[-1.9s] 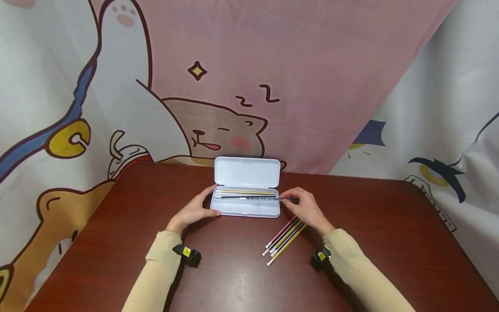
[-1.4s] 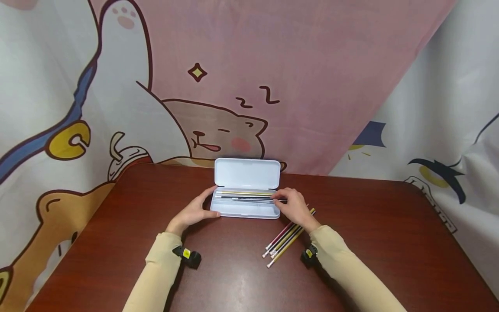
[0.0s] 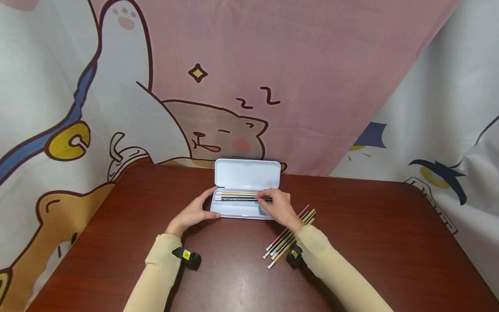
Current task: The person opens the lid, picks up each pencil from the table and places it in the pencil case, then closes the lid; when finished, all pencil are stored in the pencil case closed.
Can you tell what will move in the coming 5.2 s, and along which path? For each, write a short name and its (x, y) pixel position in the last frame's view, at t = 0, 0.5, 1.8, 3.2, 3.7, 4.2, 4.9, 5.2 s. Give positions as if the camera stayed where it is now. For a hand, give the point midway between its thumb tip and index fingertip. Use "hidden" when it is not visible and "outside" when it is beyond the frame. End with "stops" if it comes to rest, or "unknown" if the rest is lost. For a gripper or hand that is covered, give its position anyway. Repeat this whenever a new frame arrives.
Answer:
yellow pencil: (292, 240) (292, 240) (292, 240) (293, 242) (293, 242) (292, 243) (284, 229) (281, 223)
right hand: (263, 200) (268, 204) (300, 214) (316, 225) (311, 232) (309, 233) (306, 226) (303, 220)

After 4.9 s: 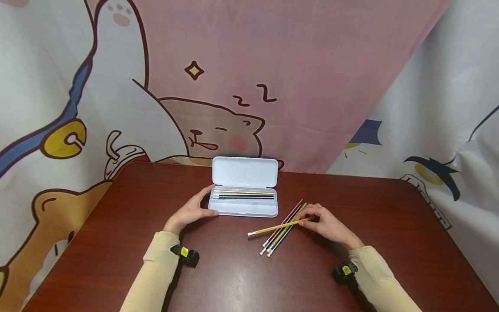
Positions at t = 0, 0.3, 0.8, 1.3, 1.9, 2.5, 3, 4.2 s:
yellow pencil: (281, 226) (278, 220) (272, 206) (266, 200) (249, 198) (245, 198) stops
right hand: (303, 222) (300, 217) (294, 206) (287, 200) (271, 196) (262, 198) (271, 197) (305, 201)

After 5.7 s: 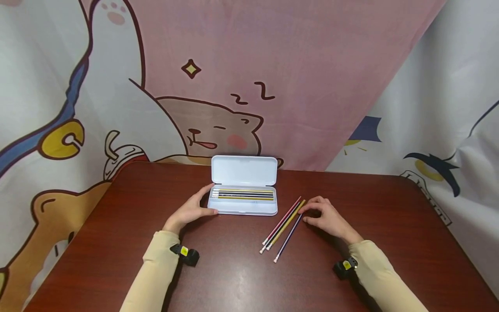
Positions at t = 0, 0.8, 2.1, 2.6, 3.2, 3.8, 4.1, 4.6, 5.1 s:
dark blue pencil: (289, 236) (284, 238) (271, 216) (264, 202) (249, 197) (244, 195) stops
right hand: (307, 217) (302, 229) (295, 216) (288, 204) (274, 199) (262, 197) (264, 198) (276, 196) (288, 198)

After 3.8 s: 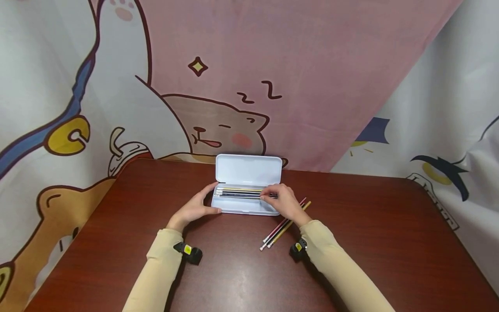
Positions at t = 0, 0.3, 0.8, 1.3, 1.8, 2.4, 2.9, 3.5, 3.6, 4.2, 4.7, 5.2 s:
yellow pencil: (289, 224) (289, 224) (289, 224) (289, 224) (289, 224) (292, 230) (294, 231) (293, 231) (293, 231) (290, 228) (286, 219) (279, 212)
right hand: (266, 197) (268, 198) (280, 196) (292, 198) (303, 205) (307, 213) (307, 223) (306, 226) (305, 227) (304, 224) (302, 218) (293, 212)

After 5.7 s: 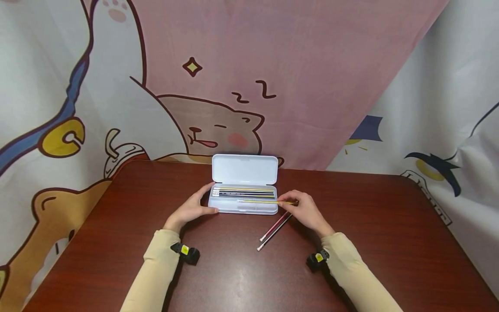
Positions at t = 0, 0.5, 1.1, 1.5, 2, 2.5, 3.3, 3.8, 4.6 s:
yellow pencil: (268, 202) (260, 194) (247, 194) stops
right hand: (284, 203) (278, 197) (264, 194) (261, 194) (267, 193) (283, 194) (299, 203) (301, 211) (301, 219)

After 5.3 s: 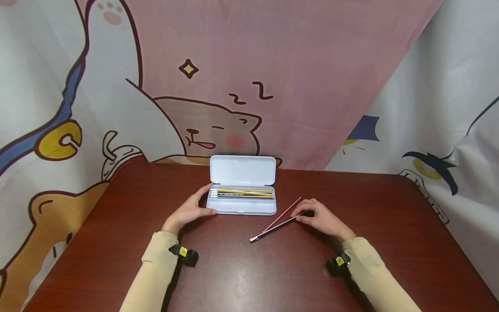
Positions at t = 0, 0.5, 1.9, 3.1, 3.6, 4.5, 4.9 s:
black pencil: (278, 226) (276, 220) (257, 196) (243, 196) stops
right hand: (300, 218) (297, 215) (280, 198) (263, 196) (264, 195) (284, 196) (288, 202)

